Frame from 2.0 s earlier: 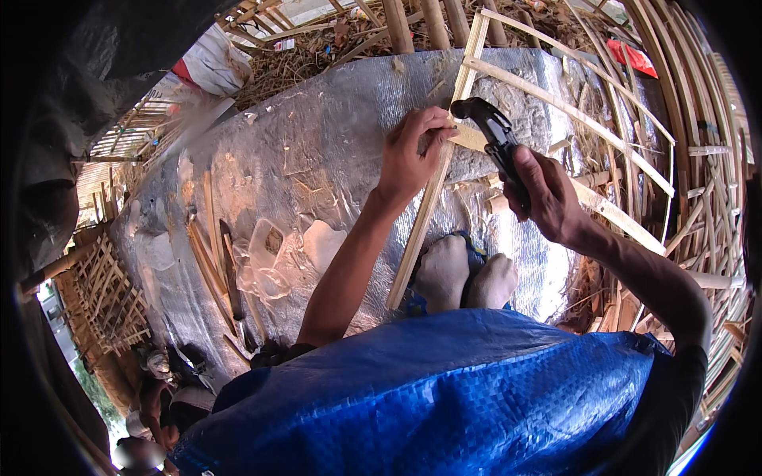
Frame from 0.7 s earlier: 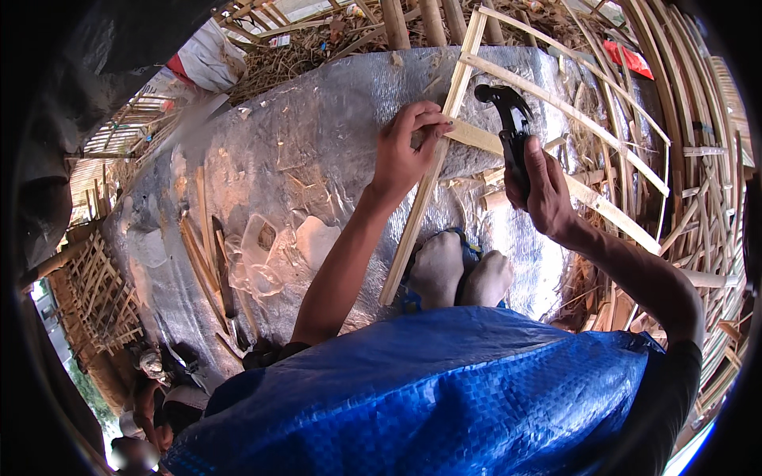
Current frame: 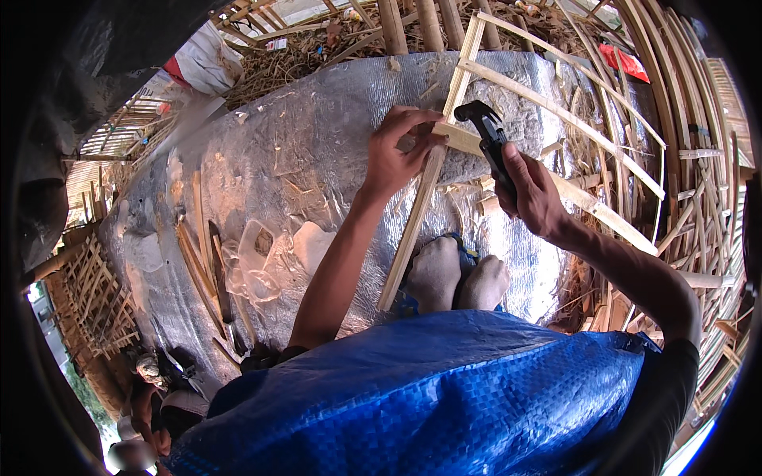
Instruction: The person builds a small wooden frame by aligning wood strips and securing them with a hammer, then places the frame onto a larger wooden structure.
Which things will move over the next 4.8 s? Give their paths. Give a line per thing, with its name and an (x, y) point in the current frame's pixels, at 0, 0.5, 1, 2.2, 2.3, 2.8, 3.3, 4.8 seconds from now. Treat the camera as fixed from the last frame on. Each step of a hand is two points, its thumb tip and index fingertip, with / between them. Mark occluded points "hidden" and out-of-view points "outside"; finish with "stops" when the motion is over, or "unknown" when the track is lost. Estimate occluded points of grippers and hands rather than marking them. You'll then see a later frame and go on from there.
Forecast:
black claw hammer: (492, 140) (491, 139) (496, 140) (482, 149) (492, 142) (474, 153) (485, 145) (494, 136)
right hand: (509, 143)/(502, 180) (504, 148)/(501, 184) (512, 148)/(503, 187) (495, 157)/(493, 191) (508, 159)/(497, 191) (502, 149)/(496, 192) (517, 169)/(505, 182) (510, 149)/(504, 186)

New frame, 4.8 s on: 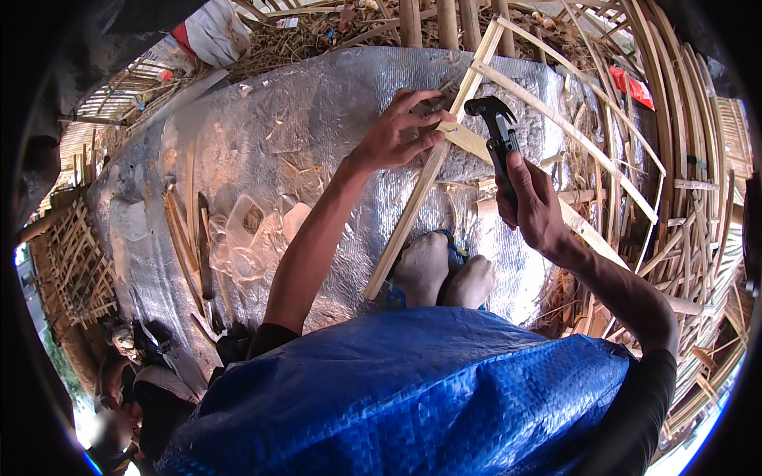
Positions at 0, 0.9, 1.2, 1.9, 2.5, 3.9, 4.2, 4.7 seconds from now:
black claw hammer: (501, 139) (486, 169) (485, 168) (512, 180) (494, 174) (471, 169) (507, 140) (482, 151)
right hand: (516, 154)/(503, 189) (497, 190)/(513, 180) (495, 189)/(510, 178) (512, 158)/(494, 200) (493, 164)/(474, 205) (442, 188)/(437, 215) (515, 182)/(493, 201) (511, 171)/(487, 200)

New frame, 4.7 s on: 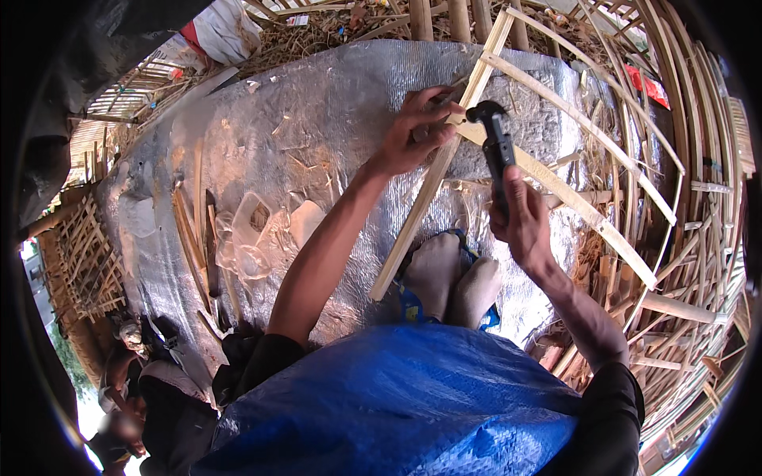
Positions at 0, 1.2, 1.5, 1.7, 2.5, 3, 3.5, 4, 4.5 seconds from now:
black claw hammer: (499, 148) (506, 152) (495, 154) (537, 125) (520, 128) (512, 134) (509, 135) stops
left hand: (454, 134)/(462, 116) (461, 135)/(466, 116) (461, 134)/(467, 114) (464, 130)/(469, 109) (462, 134)/(466, 109) (448, 121)/(450, 105) (436, 110)/(442, 102) (443, 117)/(452, 105) (455, 138)/(468, 125)
right hand: (529, 169)/(503, 201) (543, 166)/(518, 203) (533, 165)/(519, 213) (562, 143)/(535, 200) (542, 141)/(519, 184) (535, 147)/(511, 188) (531, 149)/(514, 191) (530, 149)/(507, 190) (530, 150)/(505, 189)

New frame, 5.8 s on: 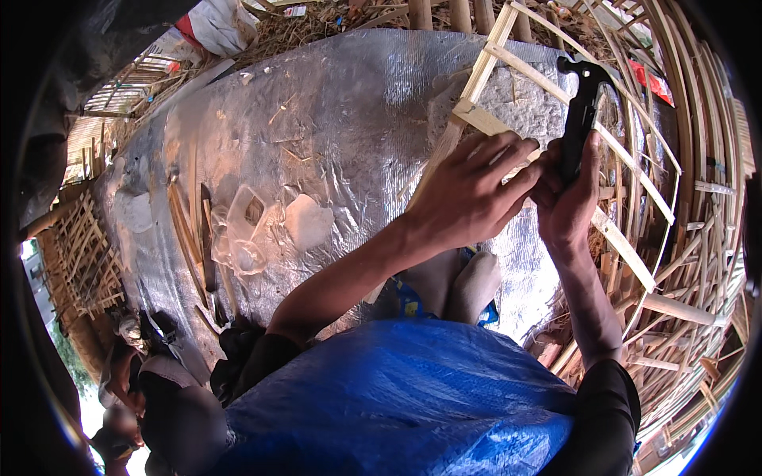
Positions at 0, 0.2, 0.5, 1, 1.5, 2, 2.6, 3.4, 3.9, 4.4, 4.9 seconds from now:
black claw hammer: (580, 113) (586, 111) (531, 128) (520, 128) (526, 129) (517, 129) (527, 116) (534, 119) (545, 101) (503, 139) (572, 96)
left hand: (524, 198)/(534, 167) (525, 211)/(537, 157) (506, 206)/(513, 161) (498, 203)/(510, 161) (460, 160)/(437, 126) (456, 156)/(442, 120) (500, 209)/(516, 150) (500, 220)/(515, 160) (495, 211)/(516, 153) (491, 214)/(510, 162) (494, 205)/(519, 150)
right hand: (594, 137)/(557, 157) (602, 139)/(561, 167) (555, 144)/(528, 191) (524, 151)/(522, 193) (517, 162)/(540, 146) (514, 153)/(531, 141) (524, 147)/(538, 147) (559, 143)/(524, 179) (554, 135)/(530, 173) (538, 139)/(521, 192) (582, 129)/(547, 175)

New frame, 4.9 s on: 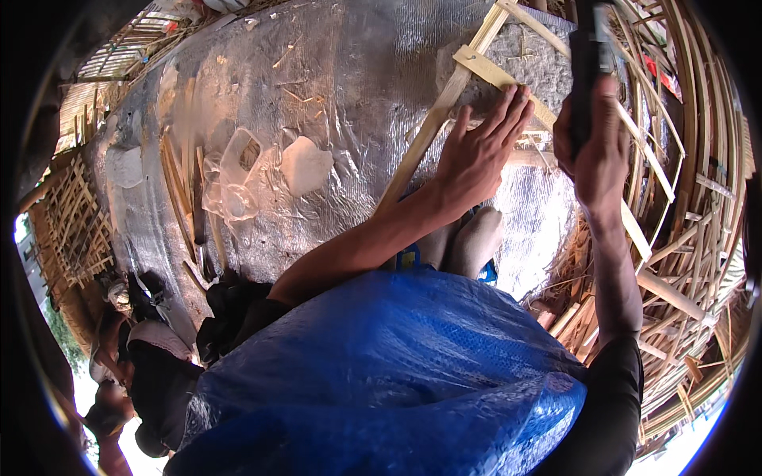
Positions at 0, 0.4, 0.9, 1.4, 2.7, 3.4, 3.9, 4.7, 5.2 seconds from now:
black claw hammer: (589, 57) (580, 65) (564, 74) (537, 78) (506, 64) (495, 75) (490, 75) (501, 78) (546, 57)
left hand: (500, 162)/(529, 108) (500, 161)/(528, 111) (496, 159)/(517, 120) (496, 162)/(506, 130) (498, 160)/(511, 127) (496, 162)/(514, 125) (497, 162)/(512, 123) (500, 158)/(521, 117) (499, 155)/(522, 116)
right hand: (597, 88)/(560, 130) (599, 84)/(558, 130) (592, 82)/(534, 86) (549, 82)/(522, 131) (525, 63)/(529, 127) (526, 67)/(520, 126) (525, 61)/(524, 125) (526, 77)/(529, 77) (533, 87)/(529, 58)

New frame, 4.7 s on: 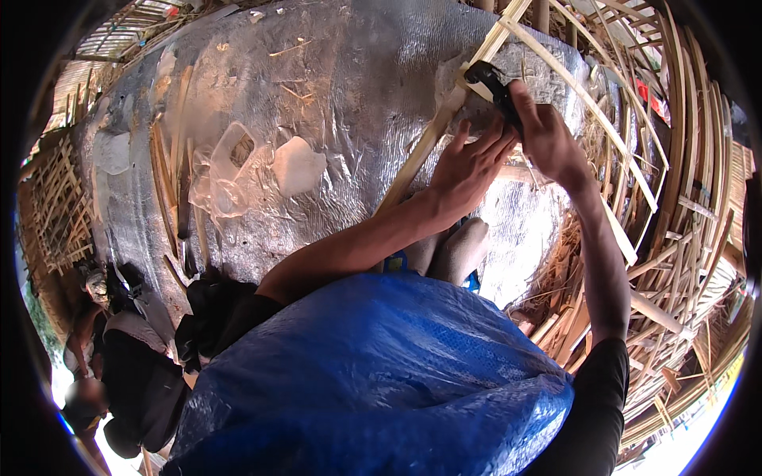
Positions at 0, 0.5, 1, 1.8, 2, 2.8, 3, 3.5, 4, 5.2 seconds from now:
black claw hammer: (500, 93) (544, 75) (516, 88) (642, 244) (643, 253) (596, 112) (578, 95) (579, 108) (573, 107) (570, 106)
small frame of wood strips: (586, 98) (586, 98) (586, 98) (576, 96) (595, 112) (423, 10) (391, 17) (383, 15) (388, 31) (389, 31)
left hand: (490, 168)/(514, 130) (489, 165)/(515, 129) (484, 173)/(515, 127) (452, 135)/(434, 109) (464, 138)/(441, 108) (228, 122)/(231, 125) (227, 150)/(230, 154) (229, 145)/(230, 149) (235, 159)/(238, 158) (237, 145)/(238, 134)
right hand: (525, 94)/(525, 93) (529, 103)/(527, 75) (538, 103)/(525, 115) (634, 257)/(630, 269) (632, 257)/(629, 269) (567, 119)/(560, 131) (551, 103)/(549, 121) (560, 115)/(572, 143) (557, 111)/(556, 128) (554, 109)/(559, 142)

